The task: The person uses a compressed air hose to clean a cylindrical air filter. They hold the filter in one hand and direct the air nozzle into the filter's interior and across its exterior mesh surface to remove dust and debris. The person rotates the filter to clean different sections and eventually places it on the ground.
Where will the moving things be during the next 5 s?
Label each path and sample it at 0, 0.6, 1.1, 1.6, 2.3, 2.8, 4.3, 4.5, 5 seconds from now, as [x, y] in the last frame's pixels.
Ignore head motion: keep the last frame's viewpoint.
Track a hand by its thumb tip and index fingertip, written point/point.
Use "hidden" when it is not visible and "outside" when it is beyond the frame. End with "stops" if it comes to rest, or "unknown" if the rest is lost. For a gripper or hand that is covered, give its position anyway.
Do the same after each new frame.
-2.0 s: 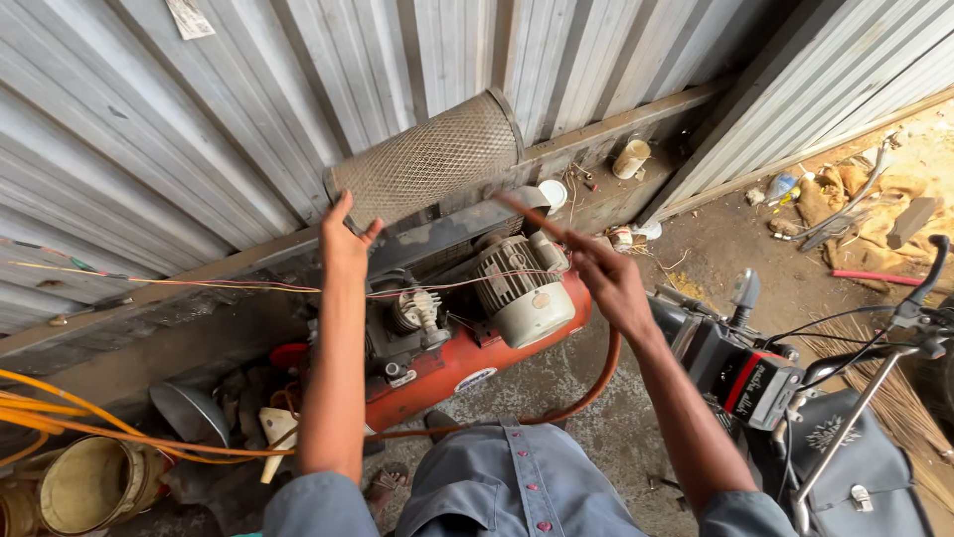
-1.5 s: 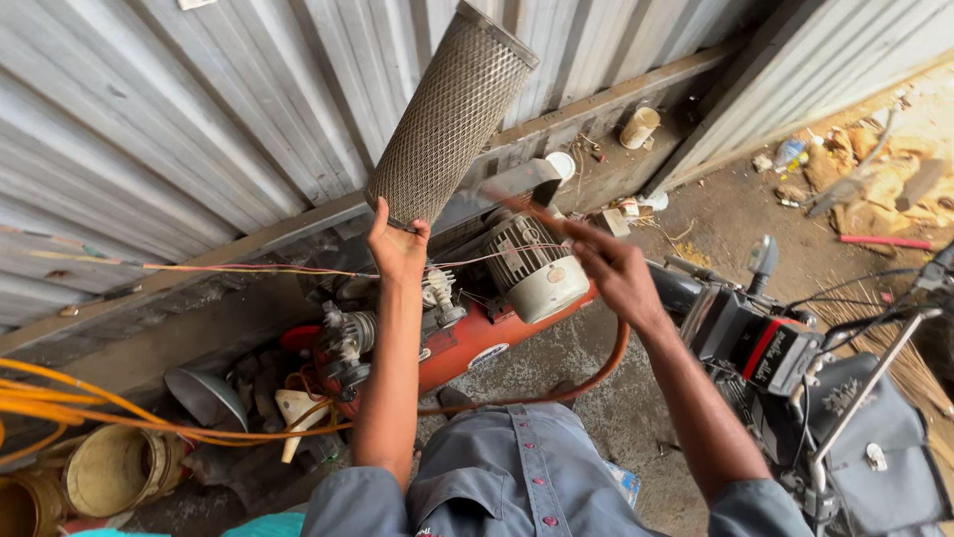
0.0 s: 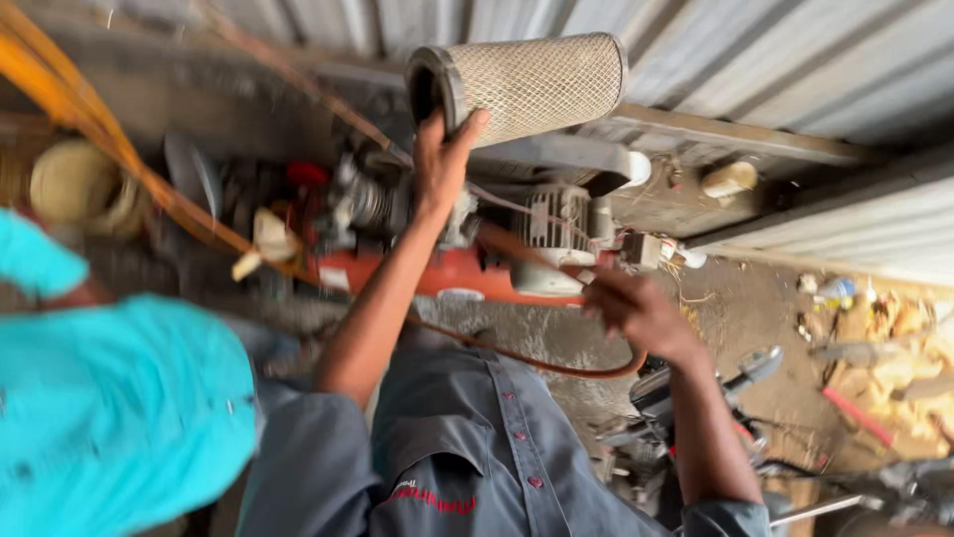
cylindrical mesh air filter: [519, 90] [323, 338] [376, 355] [398, 311] [391, 299] hidden [390, 278] stops
orange compressed air hose with nozzle: [566, 270] [534, 351] [514, 321] [523, 273] [493, 263] [512, 269] [541, 316] [562, 309] [591, 305]
left hand: [480, 123]/[473, 122] [356, 357]/[327, 374] [396, 369]/[374, 377] [411, 309]/[408, 320] [400, 285]/[385, 292] [348, 204]/[344, 205] [385, 226]/[383, 219] [487, 278]/[488, 280] [559, 308]/[556, 308]
right hand: [596, 291]/[579, 273] [550, 344]/[532, 347] [515, 328]/[506, 321] [518, 271]/[513, 264] [493, 267]/[486, 263] [514, 275]/[507, 264] [539, 305]/[537, 311] [564, 302]/[557, 311] [587, 299]/[578, 299]

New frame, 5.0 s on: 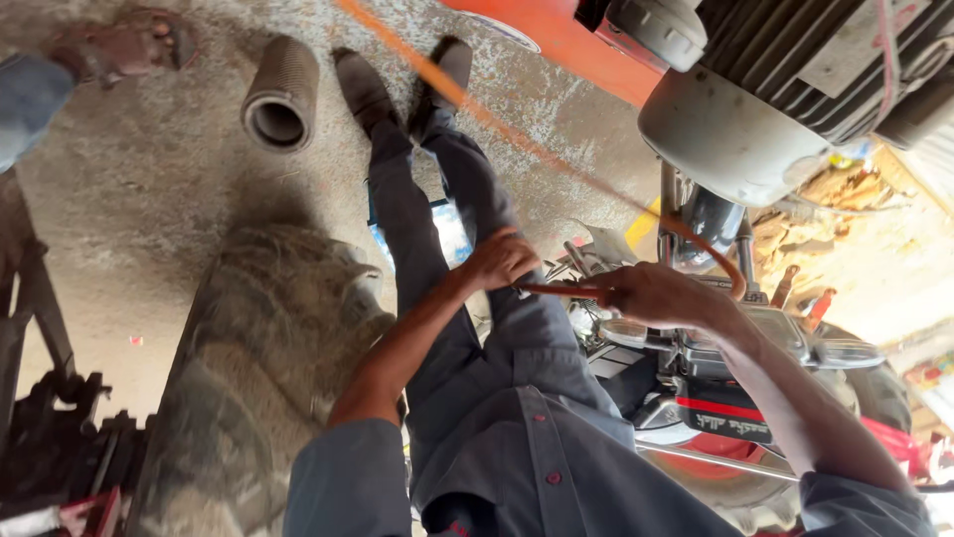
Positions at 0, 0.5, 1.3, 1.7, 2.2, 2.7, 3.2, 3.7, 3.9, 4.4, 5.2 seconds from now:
orange compressed air hose with nozzle: [593, 294] [563, 292] [511, 226] [455, 197] [466, 277] [472, 251] [512, 289] [556, 249] [567, 250] [560, 258] [477, 196]
left hand: [525, 253]/[521, 251] [448, 281]/[445, 282] [371, 222]/[360, 216] [328, 187]/[324, 182] [331, 173]/[327, 169] [356, 221]/[353, 199] [428, 219]/[439, 200] [519, 248]/[511, 222] [535, 206]/[503, 182] [517, 215]/[516, 197] [358, 124]/[334, 117]
right hand: [595, 283]/[576, 272] [560, 287]/[541, 278] [495, 252]/[474, 240] [457, 213]/[442, 202] [465, 251]/[454, 259] [461, 286]/[440, 278] [527, 285]/[508, 278] [576, 259]/[562, 249] [589, 270]/[567, 258] [569, 261]/[552, 246] [487, 215]/[477, 184]

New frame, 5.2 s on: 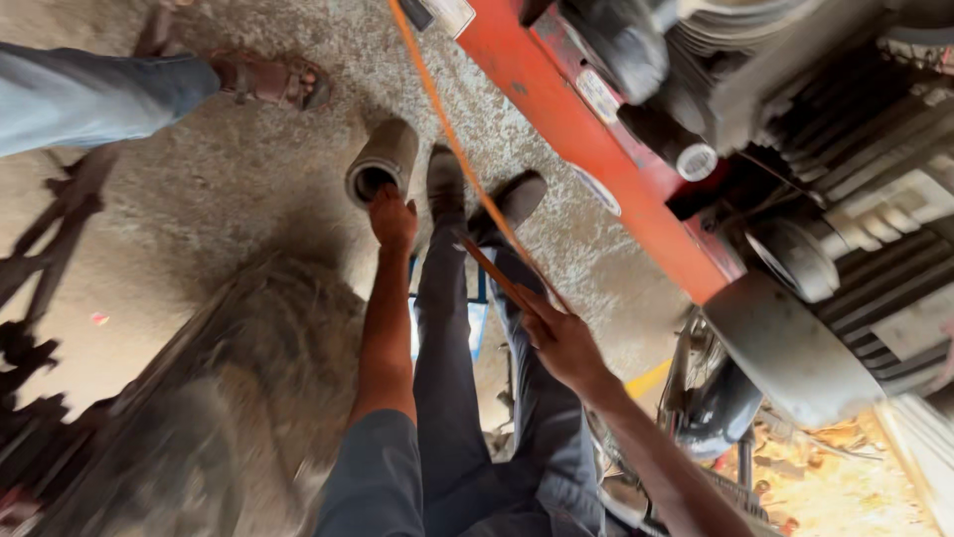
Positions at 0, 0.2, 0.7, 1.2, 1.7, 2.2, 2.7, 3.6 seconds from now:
cylindrical mesh air filter: [382, 163] [370, 104] outside outside hidden hidden hidden hidden
orange compressed air hose with nozzle: [519, 297] [495, 214] [569, 135] outside outside outside outside outside
left hand: [412, 199]/[392, 188] [386, 149]/[363, 142] [216, 45]/[224, 52] outside outside outside outside outside
right hand: [525, 317]/[520, 286] [503, 238]/[495, 208] [582, 137]/[572, 112] outside outside outside outside outside

